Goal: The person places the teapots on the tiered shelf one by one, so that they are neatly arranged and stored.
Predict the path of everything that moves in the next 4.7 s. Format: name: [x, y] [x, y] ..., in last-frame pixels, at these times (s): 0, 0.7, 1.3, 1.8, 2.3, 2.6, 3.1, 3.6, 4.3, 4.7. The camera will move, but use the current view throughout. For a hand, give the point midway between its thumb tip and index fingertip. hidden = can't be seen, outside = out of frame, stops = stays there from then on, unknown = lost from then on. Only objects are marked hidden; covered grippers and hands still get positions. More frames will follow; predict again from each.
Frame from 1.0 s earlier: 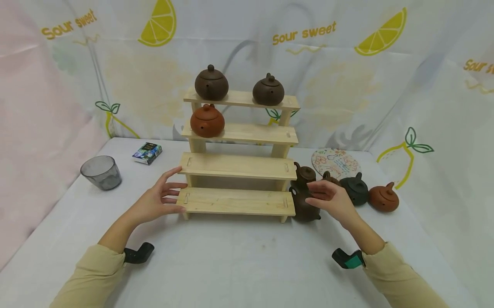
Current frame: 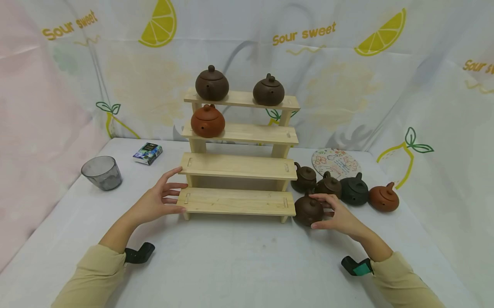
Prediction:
dark brown clay teapot: [309, 210] [310, 211] [317, 197] [313, 172] [294, 151] [283, 141] [272, 131] [269, 127] stops
right hand: [306, 211] [304, 209] [313, 194] [309, 168] [290, 147] [280, 136] [267, 125] [264, 120] [276, 122] [297, 131]

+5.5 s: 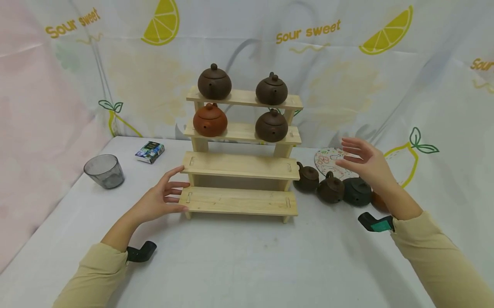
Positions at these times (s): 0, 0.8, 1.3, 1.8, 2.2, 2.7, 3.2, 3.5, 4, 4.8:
reddish-orange clay teapot: [381, 202] [381, 202] [381, 202] [381, 202] [388, 200] [387, 201] [395, 196] [391, 192] [374, 188] [340, 185]
right hand: [335, 150] [362, 168] [391, 186] [390, 191] [382, 194] [384, 194] [388, 186] [383, 182] [367, 178] [333, 175]

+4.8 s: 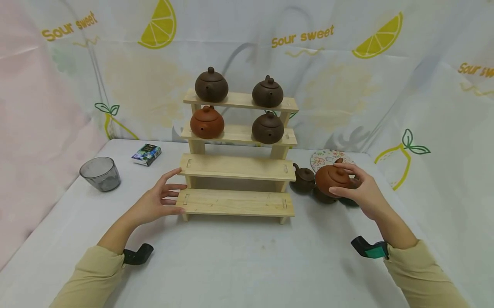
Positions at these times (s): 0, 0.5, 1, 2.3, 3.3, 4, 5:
reddish-orange clay teapot: [333, 181] [308, 178] [281, 179] [217, 166] [206, 164] stops
right hand: [328, 176] [304, 174] [275, 175] [207, 163] [199, 164] [209, 164] [271, 171]

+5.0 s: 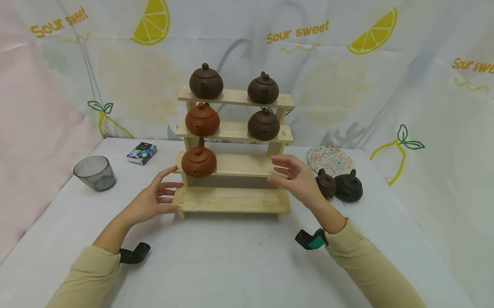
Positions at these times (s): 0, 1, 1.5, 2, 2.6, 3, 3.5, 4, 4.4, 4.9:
right hand: [267, 168] [325, 180] [347, 186] [358, 188] [348, 184] [346, 185] [348, 185] [349, 191] [349, 190] [358, 182]

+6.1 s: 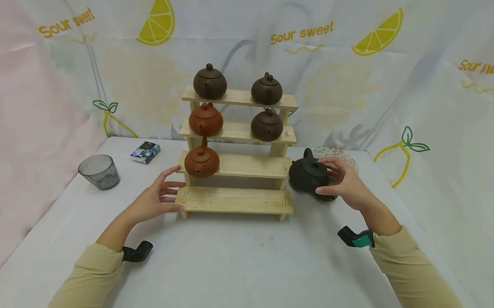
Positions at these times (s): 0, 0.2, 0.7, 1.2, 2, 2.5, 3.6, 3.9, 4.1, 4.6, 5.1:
dark green clay teapot: [309, 175] [301, 174] [280, 174] [266, 170] [265, 163] stops
right hand: [313, 177] [305, 177] [283, 175] [265, 170] [265, 163] [272, 162] [322, 180] [329, 185] [330, 185] [327, 188] [324, 190]

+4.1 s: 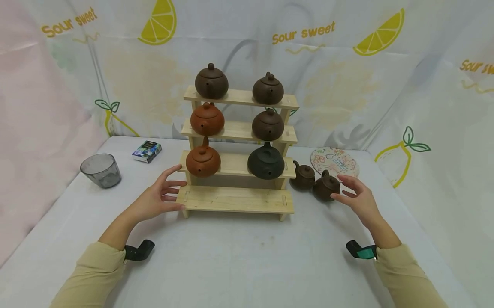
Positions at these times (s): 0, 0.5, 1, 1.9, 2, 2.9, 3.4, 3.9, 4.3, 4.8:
brown clay teapot: [326, 188] [327, 190] [327, 191] [325, 187] [322, 189] [281, 202] [255, 205] [228, 201] [215, 197] [206, 194]
right hand: [331, 185] [328, 188] [325, 189] [323, 186] [320, 187] [280, 203] [252, 207] [222, 203] [208, 199] [198, 194]

